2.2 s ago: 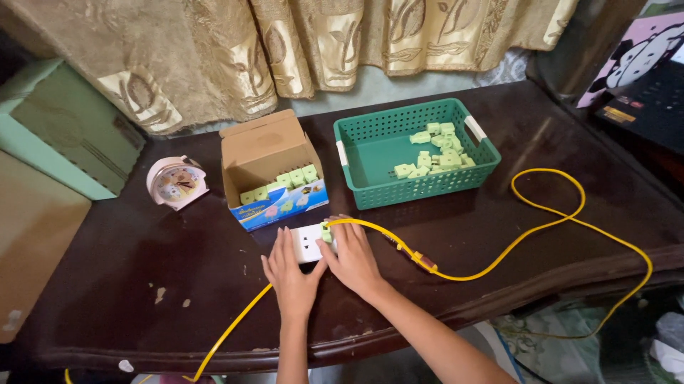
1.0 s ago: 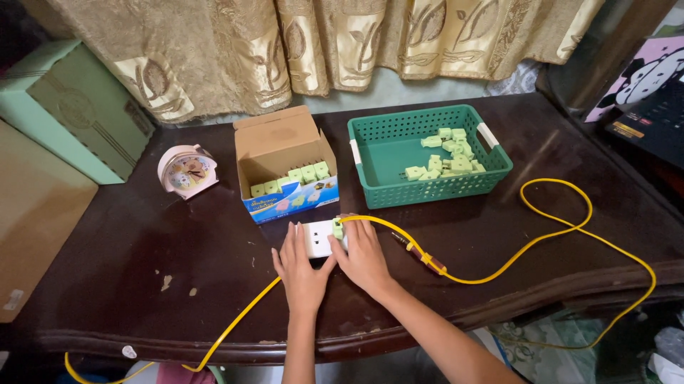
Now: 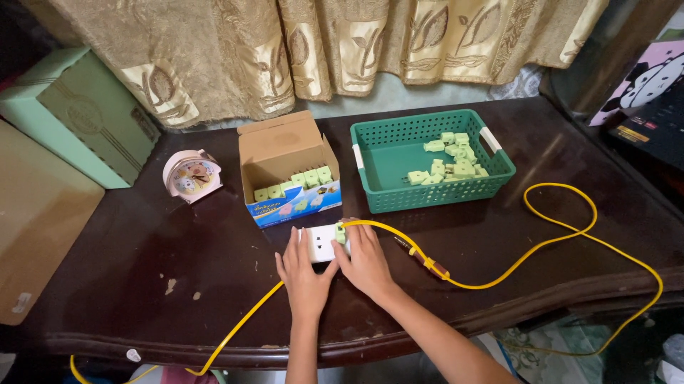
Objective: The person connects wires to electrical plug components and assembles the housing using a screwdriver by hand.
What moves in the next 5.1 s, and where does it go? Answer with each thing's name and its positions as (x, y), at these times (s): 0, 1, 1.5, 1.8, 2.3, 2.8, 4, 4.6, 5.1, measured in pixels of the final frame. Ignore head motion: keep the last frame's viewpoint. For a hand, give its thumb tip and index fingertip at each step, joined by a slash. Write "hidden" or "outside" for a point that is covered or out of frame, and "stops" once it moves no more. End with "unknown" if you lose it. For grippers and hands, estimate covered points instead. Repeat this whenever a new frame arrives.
light green electrical plug: (340, 234) (340, 232) (340, 231) (342, 225) (355, 231) (347, 225) (339, 230) stops
yellow power cable: (534, 250) (533, 249) (532, 248) (534, 255) (546, 264) (538, 258) (536, 250) stops
right hand: (334, 242)/(341, 227) (335, 241)/(340, 228) (336, 241)/(340, 226) (343, 235)/(349, 232) (354, 236)/(355, 230) (339, 232)/(354, 239) (331, 237)/(336, 225) (327, 244)/(340, 226) (329, 244)/(341, 229)

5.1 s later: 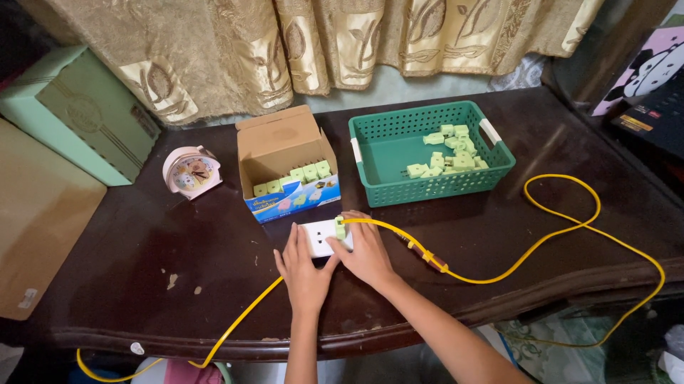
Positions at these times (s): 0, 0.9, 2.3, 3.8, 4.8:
light green electrical plug: (340, 227) (340, 227) (339, 228) (349, 219) (385, 239)
red and yellow screwdriver: (427, 255) (427, 255) (427, 255) (427, 255) (411, 241)
yellow power cable: (537, 244) (535, 244) (534, 245) (535, 251) (566, 233)
left hand: (337, 251)/(301, 226) (343, 254)/(302, 228) (342, 255)/(302, 229) (346, 254)/(301, 227) (382, 248)/(379, 232)
right hand: (329, 240)/(342, 225) (331, 239)/(337, 215) (331, 239)/(336, 214) (343, 230)/(352, 216) (411, 250)/(415, 239)

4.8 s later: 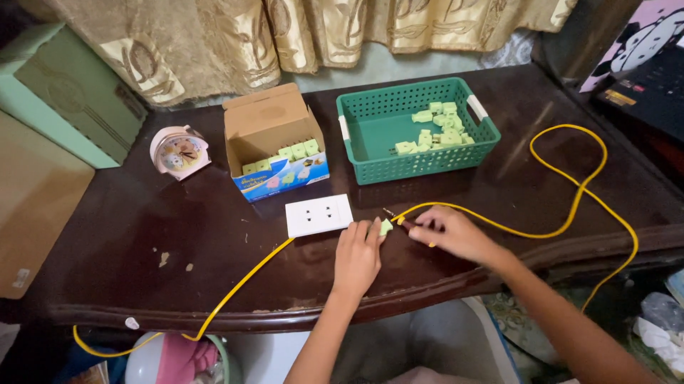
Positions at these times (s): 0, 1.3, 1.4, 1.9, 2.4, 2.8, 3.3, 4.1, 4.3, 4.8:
red and yellow screwdriver: (411, 228) (405, 208) (411, 203) (405, 208) (395, 210) (391, 212) (411, 233) (401, 242) hidden hidden
yellow power cable: (570, 219) (590, 229) (589, 230) (590, 229) (588, 230) (589, 231) (583, 232) stops
left hand: (382, 236)/(379, 220) (394, 242)/(384, 223) (395, 243)/(382, 222) (393, 242)/(384, 225) (393, 241)/(383, 226) (392, 241)/(383, 225) (387, 242)/(381, 229) stops
right hand: (411, 237)/(415, 226) (406, 200)/(407, 199) (414, 194)/(416, 194) (404, 199)/(402, 185) (391, 206)/(394, 187) (396, 203)/(383, 196) (407, 229)/(414, 230) (403, 248)/(410, 241) (409, 247)/(409, 242) (408, 243)/(407, 235)

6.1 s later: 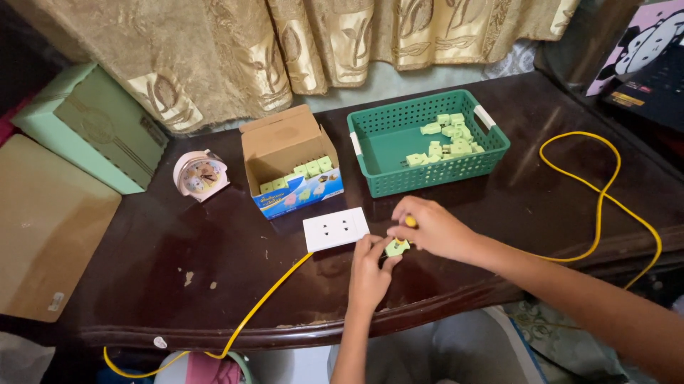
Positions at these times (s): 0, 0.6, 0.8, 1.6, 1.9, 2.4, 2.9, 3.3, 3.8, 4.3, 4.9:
left hand: (400, 256)/(393, 241) (400, 257)/(391, 239) (399, 257)/(392, 240) (399, 256)/(390, 239) (400, 256)/(392, 239) (401, 258)/(392, 239) (400, 257)/(392, 239) (401, 256)/(392, 238) (400, 257)/(391, 238) (399, 257)/(389, 237) (399, 258)/(383, 228)
right hand: (394, 234)/(396, 218) (404, 209)/(391, 193) (392, 215)/(394, 205) (401, 212)/(390, 210) (398, 220)/(403, 208) (410, 209)/(408, 200) (416, 195)/(399, 197) (415, 202)/(401, 200) (421, 205)/(407, 206) (418, 209)/(409, 218) (415, 210)/(408, 221)

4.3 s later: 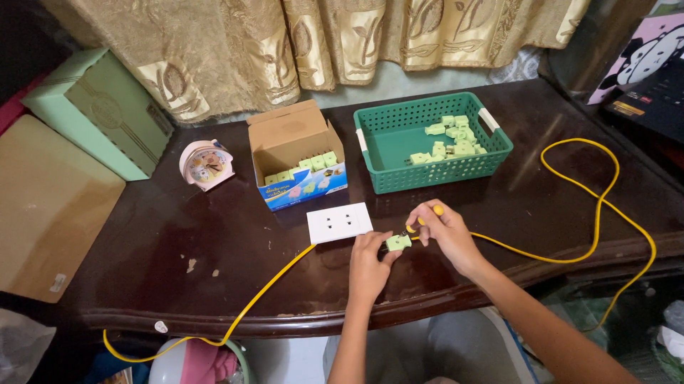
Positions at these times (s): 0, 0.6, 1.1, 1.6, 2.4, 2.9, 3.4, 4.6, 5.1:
light green electrical plug: (399, 243) (396, 243) (396, 243) (397, 242) (397, 242) (397, 243) (397, 243) (404, 260) (403, 260)
red and yellow screwdriver: (421, 221) (421, 222) (420, 223) (421, 218) (408, 227) (408, 224) (411, 220) (420, 223) (419, 223)
left hand: (400, 254)/(391, 234) (400, 255)/(386, 224) (399, 254)/(385, 222) (399, 253)/(384, 222) (399, 256)/(385, 223) (399, 255)/(384, 224) (399, 253)/(383, 223) (408, 271)/(381, 228) (420, 271)/(393, 240)
right hand: (422, 207)/(413, 215) (419, 208)/(411, 218) (417, 207)/(410, 218) (419, 203)/(411, 214) (408, 224)/(406, 215) (411, 216)/(410, 217) (416, 210)/(407, 208) (422, 211)/(415, 216) (427, 214)/(420, 210)

